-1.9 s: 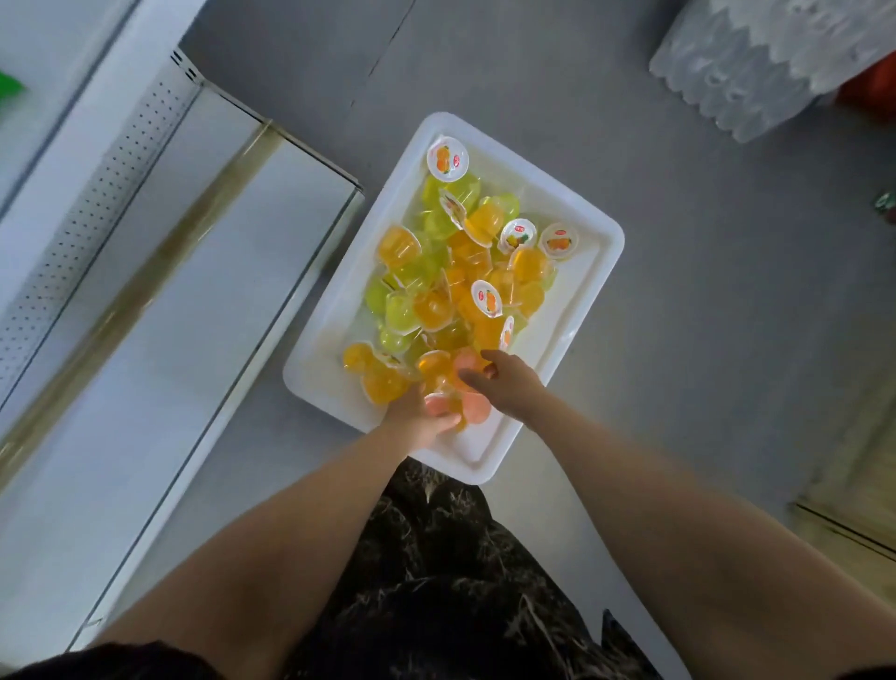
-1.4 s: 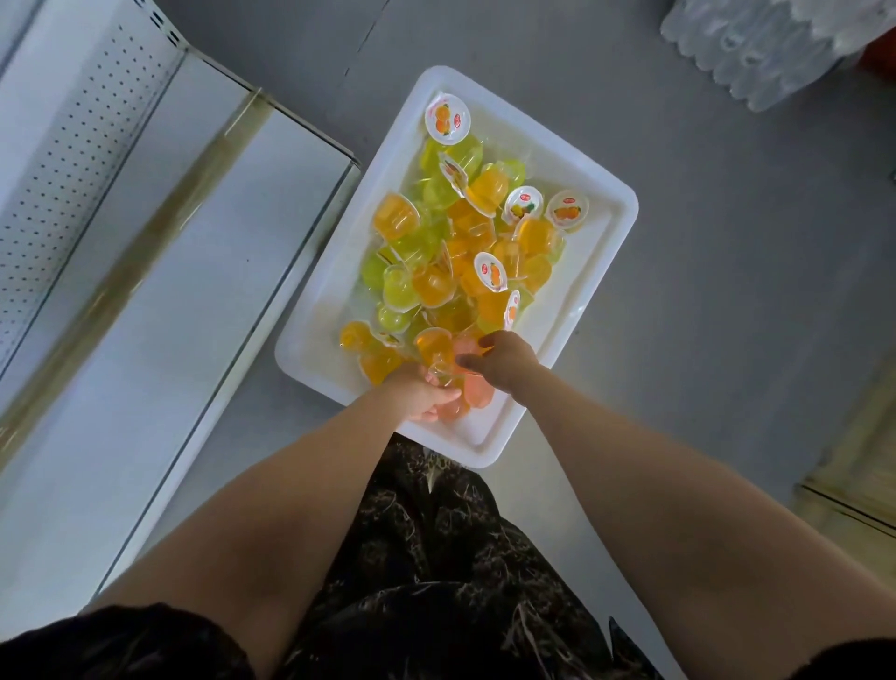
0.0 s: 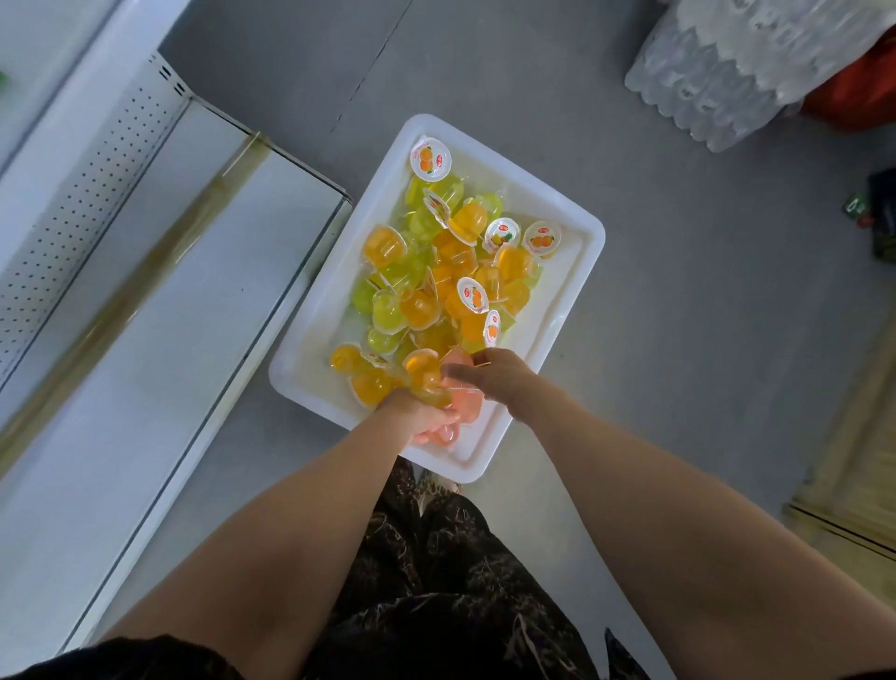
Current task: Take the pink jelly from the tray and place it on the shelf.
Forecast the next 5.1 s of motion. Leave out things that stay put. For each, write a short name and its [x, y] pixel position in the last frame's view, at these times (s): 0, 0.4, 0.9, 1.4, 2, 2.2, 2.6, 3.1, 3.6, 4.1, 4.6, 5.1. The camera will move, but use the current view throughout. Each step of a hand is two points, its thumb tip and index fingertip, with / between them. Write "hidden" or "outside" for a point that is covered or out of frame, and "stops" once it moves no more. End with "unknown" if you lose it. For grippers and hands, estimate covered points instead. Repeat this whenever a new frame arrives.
pink jelly cup: [440, 429] [420, 406] hidden hidden hidden hidden hidden hidden hidden hidden hidden hidden
pink jelly cup: [458, 366] [488, 357] hidden hidden hidden hidden hidden hidden hidden hidden hidden hidden
left hand: [463, 412]/[440, 419] [448, 396]/[411, 398] unknown
right hand: [445, 366]/[460, 366] [471, 341]/[476, 351] unknown

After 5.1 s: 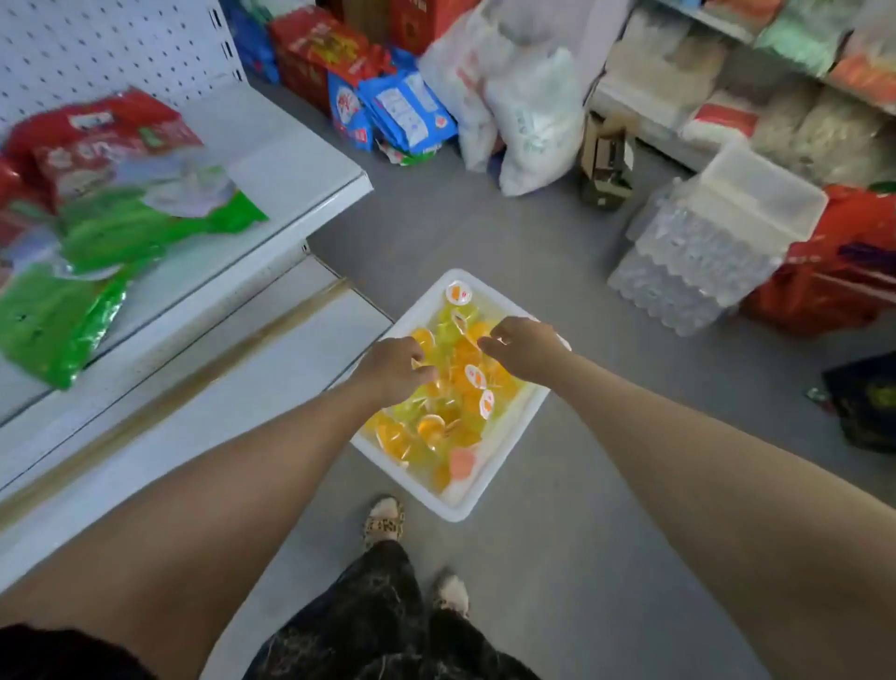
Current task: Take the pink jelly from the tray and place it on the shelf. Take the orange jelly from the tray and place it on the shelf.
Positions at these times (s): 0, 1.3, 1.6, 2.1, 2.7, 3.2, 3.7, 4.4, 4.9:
pink jelly cup: [461, 463] [457, 457] [463, 465] [412, 391] outside hidden hidden hidden hidden
orange jelly cup: [477, 404] [481, 403] [483, 402] [475, 337] outside hidden hidden hidden hidden
left hand: [438, 371]/[420, 363] [475, 458]/[461, 456] [479, 451]/[455, 450] [439, 375]/[419, 387] outside unknown
right hand: [479, 338]/[493, 337] [467, 403]/[491, 392] [471, 400]/[490, 392] [458, 350]/[473, 323] outside unknown

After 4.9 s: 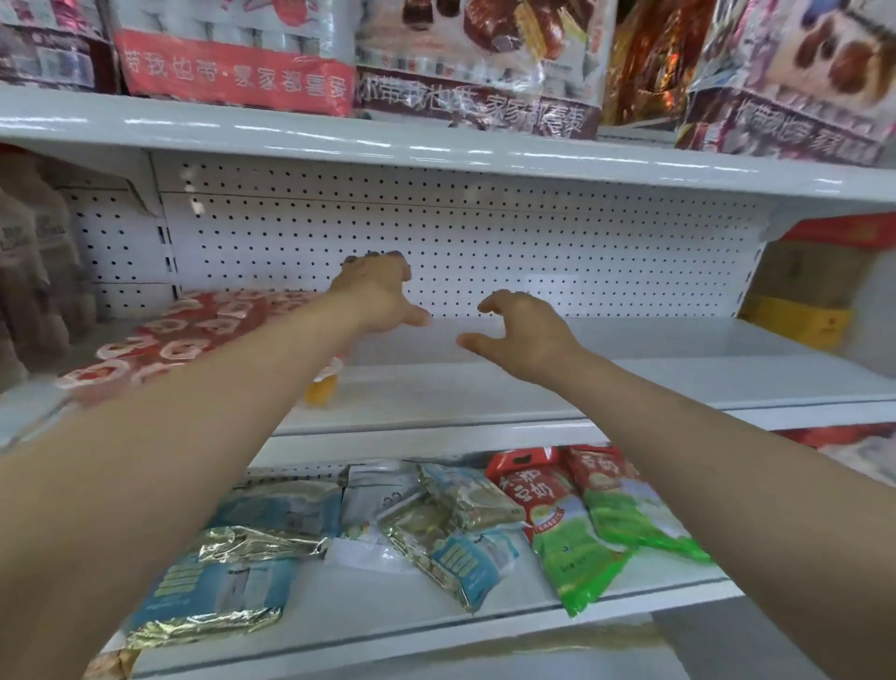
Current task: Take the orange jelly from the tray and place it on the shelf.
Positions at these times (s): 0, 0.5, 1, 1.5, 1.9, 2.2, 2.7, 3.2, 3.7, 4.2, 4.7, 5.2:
orange jelly cup: outside outside outside outside outside outside outside outside outside outside [668, 345] [450, 305]
orange jelly cup: outside outside outside outside outside outside outside outside outside outside [727, 333] [507, 306]
left hand: [433, 320]/[406, 276] [865, 400]/[798, 383] outside outside outside outside outside outside outside outside [691, 325]/[658, 329] [467, 310]/[450, 297]
right hand: [459, 335]/[481, 306] outside outside outside outside outside outside outside outside outside [709, 326]/[711, 287] [494, 306]/[499, 274]

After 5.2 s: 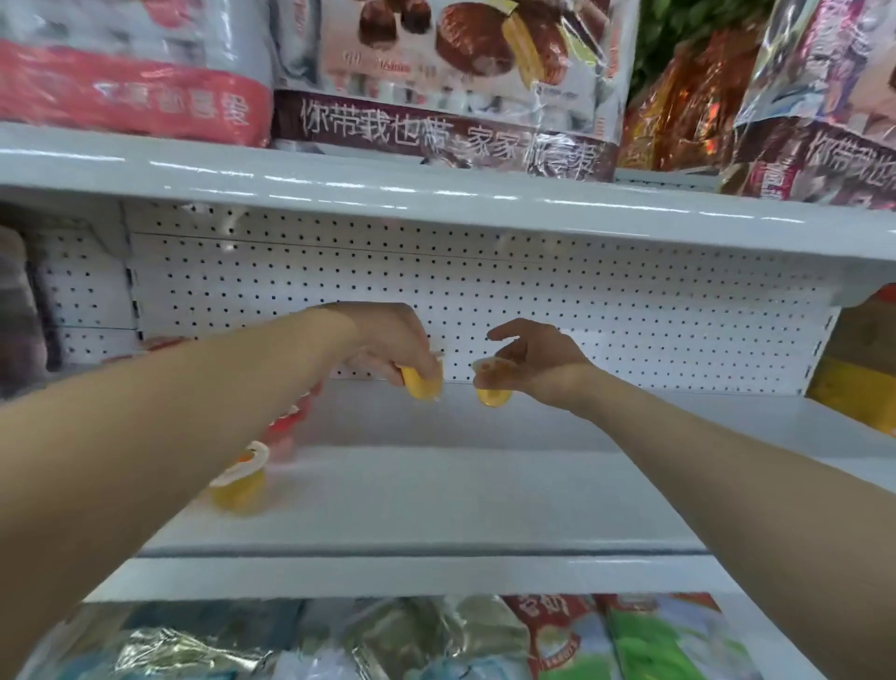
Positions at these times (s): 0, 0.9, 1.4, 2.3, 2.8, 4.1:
orange jelly cup: [421, 377] [362, 367] [364, 367] [373, 369] stops
orange jelly cup: [493, 383] [410, 376] [407, 370] stops
left hand: [439, 388]/[426, 365] [377, 372]/[359, 356] [382, 365]/[357, 348] [620, 345]/[567, 342] outside outside
right hand: [475, 383]/[488, 341] [396, 372]/[411, 341] [397, 362]/[416, 332] [672, 350]/[676, 340] outside outside

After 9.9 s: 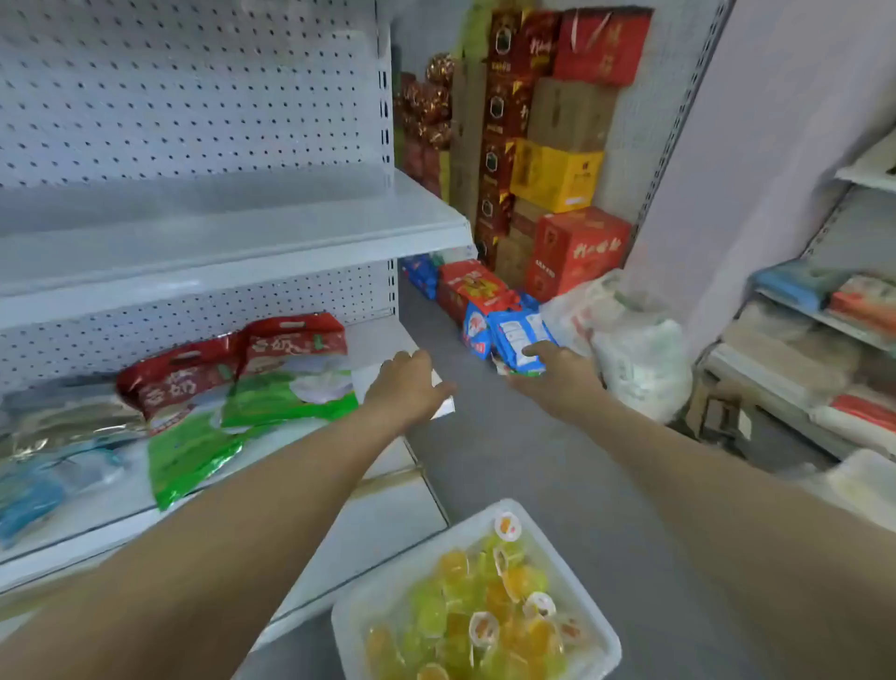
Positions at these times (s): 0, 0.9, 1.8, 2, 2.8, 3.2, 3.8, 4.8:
orange jelly cup: [433, 673] [433, 673] [428, 668] [428, 675] [431, 679] [433, 657] [378, 497] outside
orange jelly cup: [454, 566] [454, 566] [434, 578] [434, 576] [479, 589] [491, 587] [455, 448] outside
left hand: [452, 382]/[424, 373] [419, 656]/[397, 659] [421, 661]/[407, 673] [434, 677]/[414, 678] outside/[411, 667] [450, 662]/[432, 651] [393, 466]/[378, 479] outside
right hand: [511, 381]/[527, 356] [452, 575]/[468, 566] [428, 573]/[445, 568] [419, 567]/[446, 568] [464, 586]/[487, 585] [478, 589]/[499, 581] [443, 447]/[456, 437] outside

